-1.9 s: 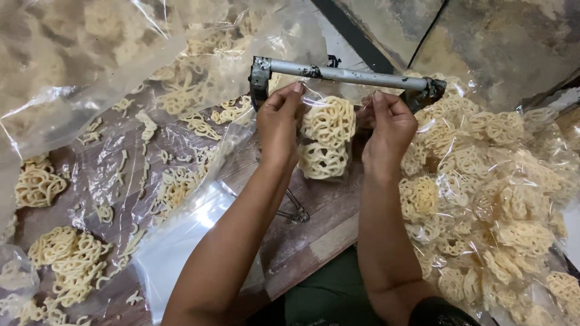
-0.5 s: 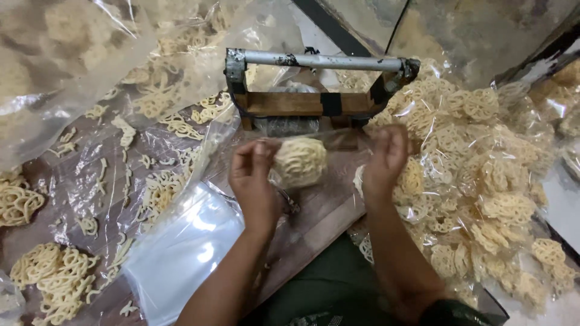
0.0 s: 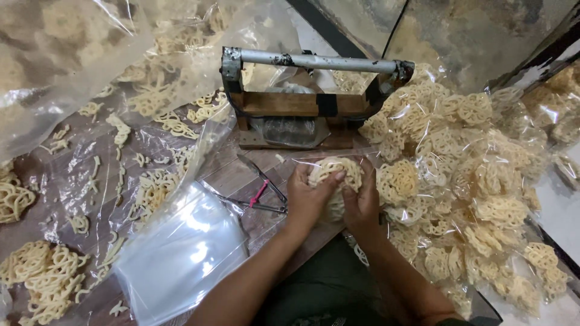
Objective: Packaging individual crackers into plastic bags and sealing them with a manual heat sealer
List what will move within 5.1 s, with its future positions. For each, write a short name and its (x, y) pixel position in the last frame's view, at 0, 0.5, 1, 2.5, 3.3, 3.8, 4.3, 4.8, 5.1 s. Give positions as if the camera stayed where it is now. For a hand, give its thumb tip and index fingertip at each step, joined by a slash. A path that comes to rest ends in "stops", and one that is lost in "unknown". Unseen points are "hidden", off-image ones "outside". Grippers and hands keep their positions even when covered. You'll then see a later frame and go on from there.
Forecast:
clear plastic bag of crackers: (333, 181) (428, 139) hidden hidden hidden hidden hidden hidden hidden
clear plastic bag of crackers: hidden hidden hidden (192, 232) outside outside outside (8, 257) (15, 255)
metal tongs with pink band: (258, 192) (258, 192) (258, 192) (258, 192) (51, 306) (85, 211) (13, 249) (110, 200) (120, 194)
round lattice cracker: hidden hidden hidden hidden hidden outside (2, 233) outside outside
round lattice cracker: hidden hidden hidden hidden hidden hidden hidden (112, 185) (122, 200)
left hand: (350, 173)/(328, 169) (302, 169)/(303, 152) (192, 215)/(192, 205) (200, 244)/(195, 217) outside outside (19, 290)/outside (76, 239)/(56, 229) (83, 236)/(54, 225)
right hand: (347, 187)/(358, 158) (450, 128)/(464, 120) (214, 218)/(213, 190) (195, 217)/(191, 198) (141, 227)/(151, 196) (161, 187)/(144, 161) (114, 190)/(97, 189) (175, 179)/(168, 160) (182, 183)/(176, 154)

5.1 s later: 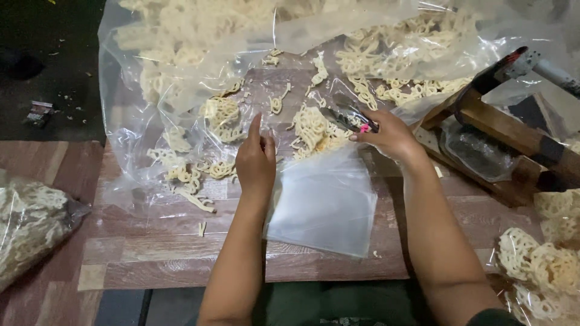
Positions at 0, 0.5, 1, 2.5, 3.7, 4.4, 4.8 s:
clear plastic bag of crackers: (227, 122) (227, 123) (235, 128) (225, 133) (245, 138) (243, 125) (267, 118)
metal tongs with pink band: (358, 122) (338, 133) (322, 147) (349, 125) hidden (355, 134) (345, 115)
round lattice cracker: (310, 127) (303, 124) (293, 132) hidden hidden hidden hidden
round lattice cracker: hidden hidden hidden (310, 110) (336, 117) hidden hidden
round lattice cracker: hidden hidden hidden hidden hidden (305, 117) (269, 113)
left hand: (267, 137)/(260, 117) (264, 133)/(264, 124) (278, 141)/(275, 124) (262, 136)/(257, 117) (277, 143)/(276, 125) (271, 111)/(270, 94) (311, 117)/(312, 95)
right hand: (354, 141)/(359, 115) (332, 151)/(335, 129) (325, 161)/(320, 143) (349, 145)/(346, 124) (376, 91)/(381, 89) (355, 152)/(347, 125) (344, 131)/(349, 126)

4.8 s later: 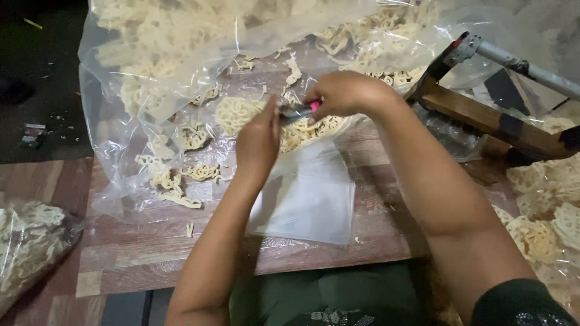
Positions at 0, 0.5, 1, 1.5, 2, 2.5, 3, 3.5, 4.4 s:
clear plastic bag of crackers: (237, 120) (239, 125) (267, 133) (277, 128) (273, 122) (351, 140) (361, 195) (386, 183) (419, 167)
metal tongs with pink band: (305, 110) (322, 111) (340, 113) (337, 128) (382, 160) (432, 172) stops
round lattice cracker: hidden (305, 119) (302, 99) (286, 124) hidden hidden hidden hidden hidden
left hand: (279, 115)/(278, 94) (224, 90)/(229, 80) (263, 100)/(265, 89) (273, 110)/(277, 92) (257, 97)/(262, 78) (355, 135)/(360, 102) (373, 190)/(370, 150) (379, 166)/(385, 159) (414, 146)/(421, 132)
right hand: (310, 125)/(316, 120) (337, 124)/(335, 117) (343, 135)/(338, 115) (343, 148)/(337, 124) (376, 172)/(393, 140) (353, 167)/(362, 145) (411, 175)/(410, 173) (406, 167)/(404, 159) (467, 157)/(469, 138)

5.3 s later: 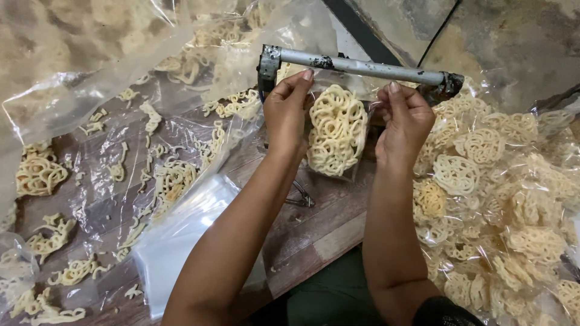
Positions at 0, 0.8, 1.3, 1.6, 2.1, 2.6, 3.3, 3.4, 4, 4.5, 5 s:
clear plastic bag of crackers: (336, 129) (320, 174) (317, 190) (337, 214) (365, 226) (482, 184) hidden hidden hidden hidden hidden
left hand: (308, 74)/(307, 73) (295, 156)/(296, 154) (278, 169)/(278, 169) (348, 213)/(327, 180) (370, 217)/(356, 188) (440, 246)/(439, 219) (239, 213)/(239, 199) (220, 222)/(224, 206) (212, 220)/(206, 201) (183, 215)/(187, 211) (193, 229)/(193, 229)
right hand: (394, 83)/(391, 88) (393, 135)/(379, 147) (347, 186)/(363, 172) (345, 221)/(357, 181) (365, 249)/(373, 193) (483, 182)/(500, 178) (288, 203)/(292, 198) (244, 214)/(244, 199) (226, 196)/(225, 188) (238, 177)/(241, 182) (213, 227)/(225, 202)

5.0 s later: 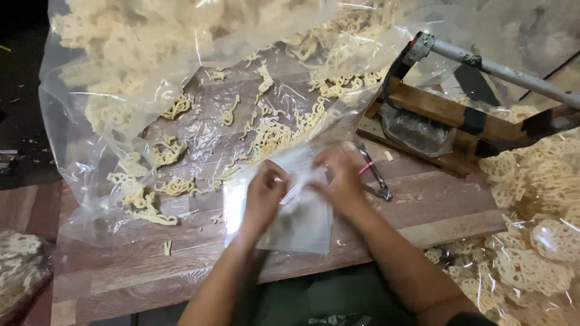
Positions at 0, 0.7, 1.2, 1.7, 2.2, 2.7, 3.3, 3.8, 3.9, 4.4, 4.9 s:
clear plastic bag of crackers: (297, 186) (227, 159) (186, 162) (185, 158) (180, 162) (178, 155) (172, 141) (187, 125) (199, 126) (194, 122) (188, 127)
metal tongs with pink band: (369, 169) (360, 169) (292, 132) (164, 82) (212, 101) (243, 112) (273, 106) (260, 126) (261, 126) (289, 138) (296, 134)
round lattice cracker: hidden hidden hidden hidden hidden (221, 120) (232, 95) (220, 120) (222, 117) (213, 121) (209, 133)
left hand: (287, 179)/(286, 179) (227, 167)/(234, 150) (189, 168)/(189, 159) (206, 182)/(207, 173) (202, 180)/(203, 172) (188, 174)/(187, 161) (191, 142)/(188, 130) (206, 122)/(199, 104) (227, 123)/(218, 104) (204, 134)/(204, 117) (199, 137)/(199, 121)
right hand: (302, 184)/(315, 167) (352, 188)/(374, 155) (302, 151)/(295, 118) (164, 84)/(175, 68) (224, 103)/(224, 88) (250, 127)/(255, 113) (283, 123)/(282, 100) (272, 138)/(265, 119) (276, 138)/(267, 121) (303, 146)/(299, 125) (305, 146)/(309, 127)

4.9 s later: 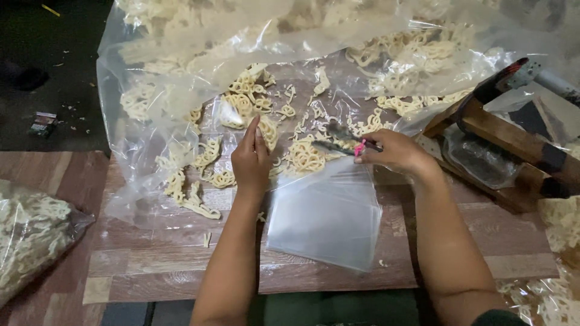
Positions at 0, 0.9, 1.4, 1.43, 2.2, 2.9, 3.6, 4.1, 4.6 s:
clear plastic bag of crackers: (246, 122) (244, 120) (226, 132) (225, 132) (265, 127) (317, 134) (355, 123) (429, 209) (444, 214)
metal tongs with pink band: (351, 145) (317, 143) (266, 99) (265, 100) (347, 151) (373, 159) (426, 203) (449, 214) (480, 228)
round lattice cracker: (306, 155) (273, 130) hidden hidden hidden hidden hidden hidden hidden
left hand: (256, 134)/(258, 118) (263, 136)/(262, 120) (205, 133)/(198, 113) (205, 133)/(199, 114) (300, 145)/(298, 126) (351, 154)/(358, 135) (338, 110)/(341, 81) (418, 198)/(416, 144) (459, 230)/(454, 182)
right hand: (358, 158)/(362, 139) (328, 161)/(321, 134) (276, 103)/(266, 90) (274, 102)/(266, 91) (359, 165)/(354, 145) (377, 171)/(374, 154) (416, 219)/(444, 176) (459, 201)/(455, 191) (480, 202)/(478, 198)

